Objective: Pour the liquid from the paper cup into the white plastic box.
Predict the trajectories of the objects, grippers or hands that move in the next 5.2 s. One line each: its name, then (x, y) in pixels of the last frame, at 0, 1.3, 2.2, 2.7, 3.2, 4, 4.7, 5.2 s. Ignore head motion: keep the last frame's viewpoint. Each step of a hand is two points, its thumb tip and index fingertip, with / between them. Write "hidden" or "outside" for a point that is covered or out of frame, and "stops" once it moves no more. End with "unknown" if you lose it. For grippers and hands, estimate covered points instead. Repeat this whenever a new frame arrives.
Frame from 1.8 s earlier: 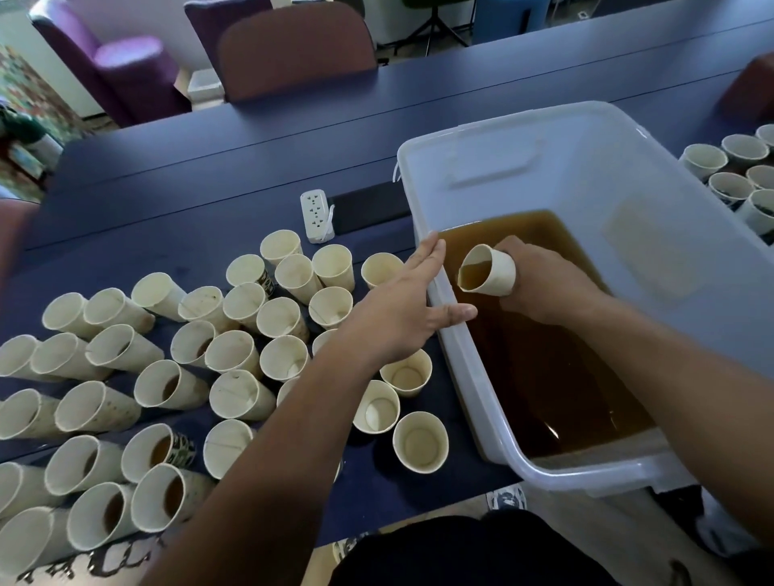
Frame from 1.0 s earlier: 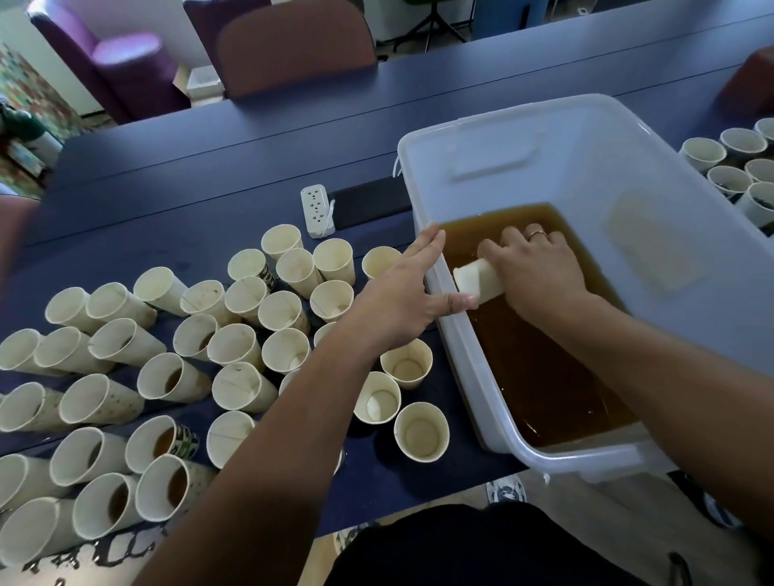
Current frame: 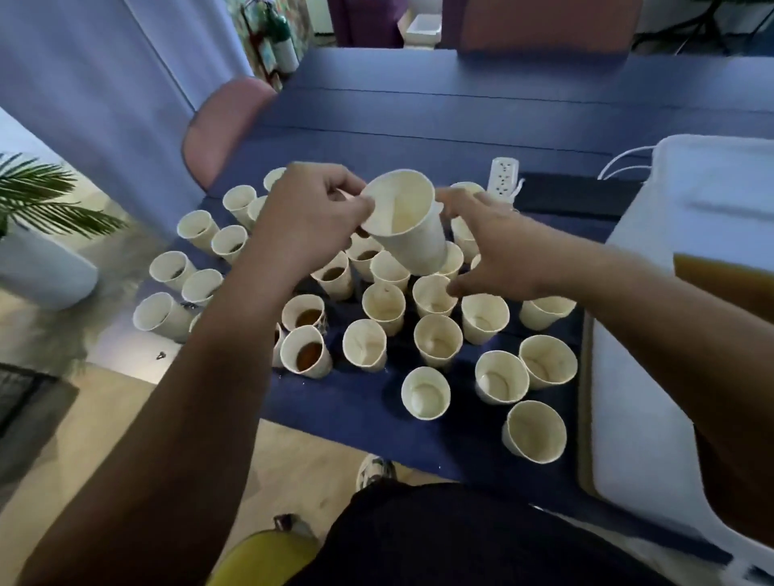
white paper cup: (405, 219) (308, 394) (310, 385) stops
dotted paper cup: (306, 352) (277, 349) (375, 258) (603, 198) outside outside (752, 299) outside
left hand: (368, 199)/(376, 205) (288, 401)/(285, 392) (415, 318)/(390, 272) (577, 288)/(559, 242) (739, 302)/(713, 223) (683, 317)/(680, 251) stops
right hand: (442, 292)/(428, 196) (309, 318)/(321, 330) (415, 217)/(449, 245) (713, 137)/(619, 150) (728, 234)/outside (746, 325)/outside (762, 324)/(751, 265) (770, 315)/outside

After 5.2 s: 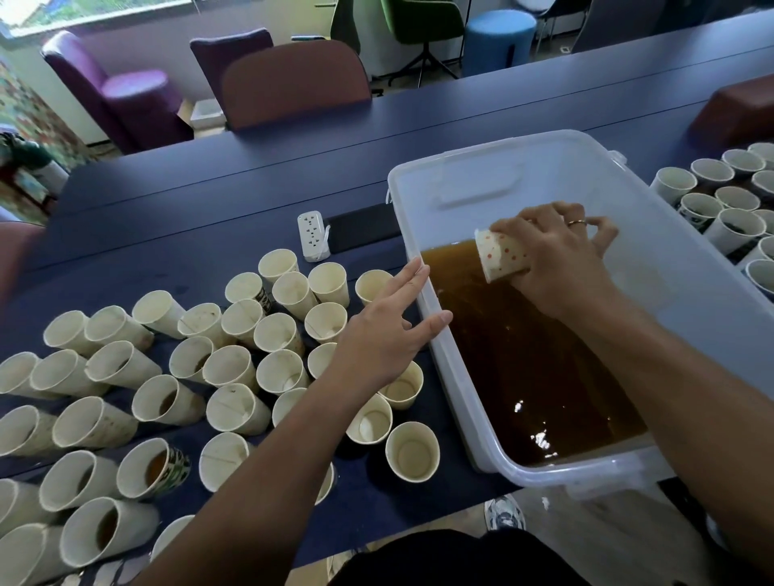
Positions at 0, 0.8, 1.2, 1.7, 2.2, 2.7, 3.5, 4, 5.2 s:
dotted paper cup: (501, 254) (285, 253) (148, 399) (202, 433) (203, 448) (218, 459) (216, 465) stops
white paper cup: (106, 532) (106, 532) (106, 532) (106, 532) (98, 528) (99, 520) outside (107, 296) (490, 229)
left hand: (449, 311)/(430, 258) (194, 278)/(199, 278) (11, 460)/(11, 465) (88, 563)/(28, 581) (132, 518)/(47, 532) (129, 510)/(68, 509) (33, 515)/outside (143, 318)/(39, 243) (444, 292)/(427, 246)
right hand: (513, 275)/(500, 230) (251, 321)/(248, 229) (37, 419)/(63, 407) (128, 434)/(155, 439) (132, 448)/(154, 459) (139, 465)/(141, 452) (91, 546)/(43, 468) (104, 387)/(122, 304) (478, 268)/(502, 227)

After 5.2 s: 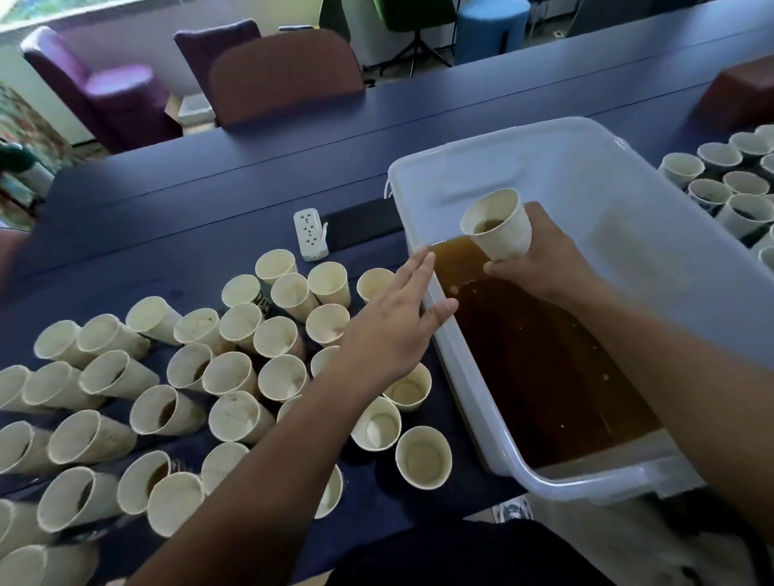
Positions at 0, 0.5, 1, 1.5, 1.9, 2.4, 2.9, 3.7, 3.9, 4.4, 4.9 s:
white paper cup: (497, 225) (489, 253) (488, 260) (486, 261) (482, 244) (441, 207) (226, 353) (135, 543) (167, 530) (174, 508) (174, 508)
green patterned paper cup: (148, 480) (148, 480) (148, 480) (148, 480) (148, 480) (148, 480) (148, 480) (148, 480) (148, 480) (150, 479) (122, 472)
left hand: (454, 293)/(434, 245) (455, 296)/(433, 244) (455, 297)/(432, 244) (453, 297)/(433, 247) (454, 298)/(433, 246) (399, 238)/(399, 229) (133, 401)/(138, 398) outside outside outside outside
right hand: (486, 266)/(509, 222) (493, 286)/(500, 236) (510, 283)/(504, 243) (534, 269)/(510, 234) (502, 264)/(505, 224) (454, 250)/(458, 182) (250, 395)/(198, 321) (143, 460)/(172, 462) (143, 448)/(169, 452) (155, 453)/(174, 454) (135, 440)/(148, 449)

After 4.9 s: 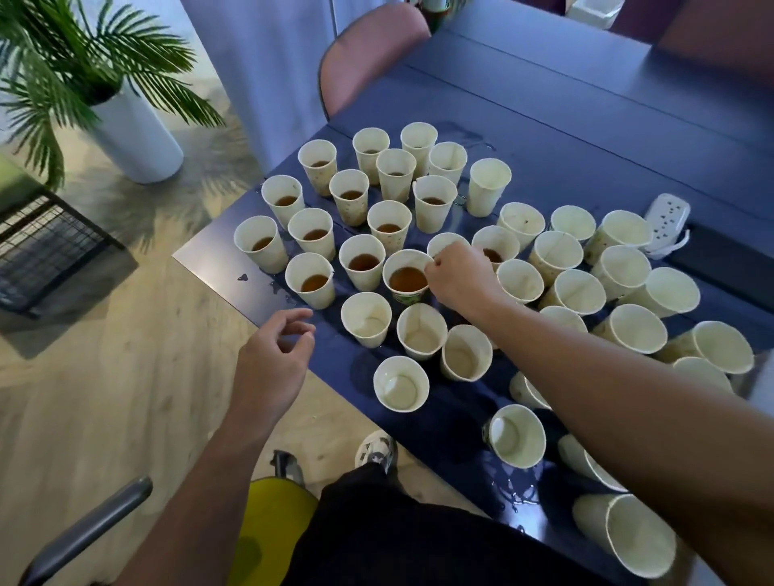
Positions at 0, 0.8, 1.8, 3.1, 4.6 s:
green patterned paper cup: (408, 275) (582, 254) outside outside outside
left hand: (307, 330)/(311, 314) (566, 311)/(563, 267) outside outside outside
right hand: (435, 265)/(435, 278) (643, 238)/(636, 274) outside outside outside

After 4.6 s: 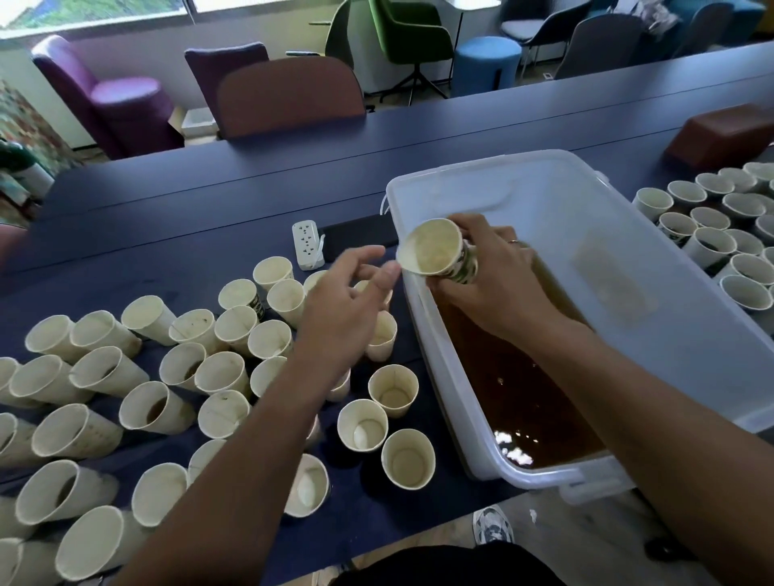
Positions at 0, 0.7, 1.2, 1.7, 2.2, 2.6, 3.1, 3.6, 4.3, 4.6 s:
green patterned paper cup: (438, 250) (202, 316) (80, 456) (118, 472) (120, 471) stops
white paper cup: (155, 408) (155, 408) (155, 408) (149, 410) (143, 415) (119, 387) (229, 306) (370, 230) (497, 236) (501, 244)
left hand: (389, 261)/(385, 247) (135, 331)/(136, 326) (18, 478)/(24, 475) (66, 494)/(66, 502) (54, 483)/(40, 470) (145, 428)/(100, 403) (264, 340)/(230, 321) (387, 279)/(358, 244) (461, 303)/(442, 253) (463, 314)/(436, 254)
right hand: (430, 277)/(446, 222) (190, 366)/(185, 288) (161, 400)/(156, 394) (160, 416)/(154, 404) (142, 413)/(147, 409) (113, 388)/(117, 386) (229, 308)/(232, 310) (357, 258)/(373, 136) (467, 262)/(495, 204) (487, 268)/(510, 216)

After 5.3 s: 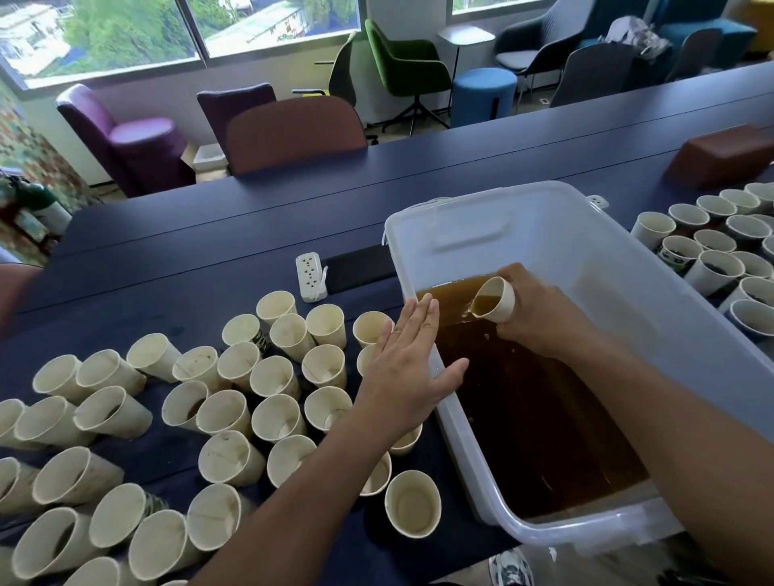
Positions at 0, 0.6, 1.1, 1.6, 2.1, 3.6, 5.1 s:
white paper cup: (492, 300) (489, 304) (491, 305) (453, 278) (282, 362) (164, 476) hidden
white paper cup: (186, 405) (186, 405) (186, 405) (186, 405) (186, 405) (188, 408) (256, 330)
left hand: (461, 352)/(436, 292) (462, 356)/(434, 293) (464, 358)/(433, 295) (450, 365)/(390, 295) (315, 413)/(269, 379) (130, 436)/(134, 427) (184, 353)/(165, 395)
right hand: (499, 329)/(497, 283) (505, 319)/(484, 285) (509, 324)/(492, 284) (429, 294)/(459, 238) (250, 413)/(255, 329) (201, 414)/(200, 408) (206, 400)/(232, 327)

